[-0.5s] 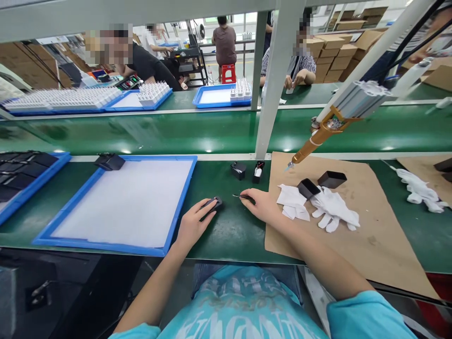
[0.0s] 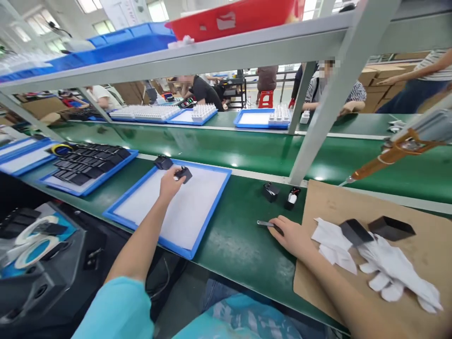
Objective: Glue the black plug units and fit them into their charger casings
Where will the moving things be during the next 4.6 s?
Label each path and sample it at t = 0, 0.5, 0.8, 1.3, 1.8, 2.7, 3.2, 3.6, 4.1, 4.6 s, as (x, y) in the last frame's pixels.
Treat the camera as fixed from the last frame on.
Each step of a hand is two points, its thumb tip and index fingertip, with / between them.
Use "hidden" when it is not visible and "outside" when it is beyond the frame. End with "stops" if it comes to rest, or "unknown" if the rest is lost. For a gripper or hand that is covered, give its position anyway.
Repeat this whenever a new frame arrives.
black charger casing with plug fitted: (184, 174) (173, 161) stops
black plug unit: (270, 192) (270, 192) (270, 192) (258, 201) (241, 236) (247, 241) (247, 241) (254, 239) (247, 234) (247, 233)
gold and silver glue dispenser: (403, 146) (403, 146) (403, 146) (391, 161) (389, 190) (350, 204) (344, 205) (338, 213) (354, 208) (409, 189)
left hand: (186, 178)/(183, 172) (177, 159)/(173, 159) (241, 176)/(236, 166) (259, 210)/(266, 193) (242, 240)/(242, 222) (253, 247)/(250, 230) (253, 246)/(251, 229) (261, 245)/(258, 230) (251, 239)/(249, 223) (246, 229)/(246, 211)
right hand: (271, 227)/(270, 226) (268, 228)/(268, 223) (297, 210)/(295, 205) (348, 187)/(379, 163) (327, 205)/(334, 186) (299, 220)/(294, 207) (296, 225)/(296, 203) (288, 229)/(284, 210) (316, 238)/(314, 214) (349, 218)/(371, 206)

